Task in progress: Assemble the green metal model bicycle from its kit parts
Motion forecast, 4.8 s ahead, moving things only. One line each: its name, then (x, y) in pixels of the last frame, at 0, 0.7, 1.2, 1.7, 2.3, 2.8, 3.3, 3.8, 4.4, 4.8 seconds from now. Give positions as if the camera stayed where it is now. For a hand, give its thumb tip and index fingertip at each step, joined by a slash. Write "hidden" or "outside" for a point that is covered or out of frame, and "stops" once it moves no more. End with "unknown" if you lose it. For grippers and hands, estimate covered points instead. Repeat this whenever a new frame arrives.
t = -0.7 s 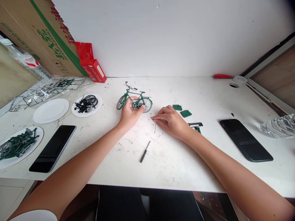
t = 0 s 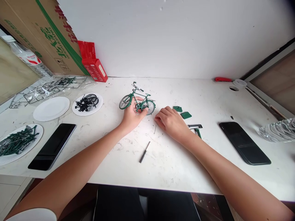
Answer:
green model bicycle: (137, 101) (144, 105) stops
left hand: (148, 109)/(142, 101) (154, 115)/(149, 105) (155, 115)/(148, 107) stops

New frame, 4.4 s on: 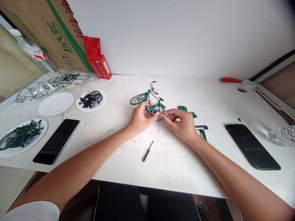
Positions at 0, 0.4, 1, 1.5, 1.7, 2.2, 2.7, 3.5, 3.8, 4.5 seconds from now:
right hand: (161, 115)/(161, 115) (162, 115)/(161, 115) (162, 115)/(161, 115) (163, 116)/(161, 116) (162, 116)/(161, 116) (161, 115)/(162, 117) (161, 115)/(162, 118) (163, 112)/(165, 120) stops

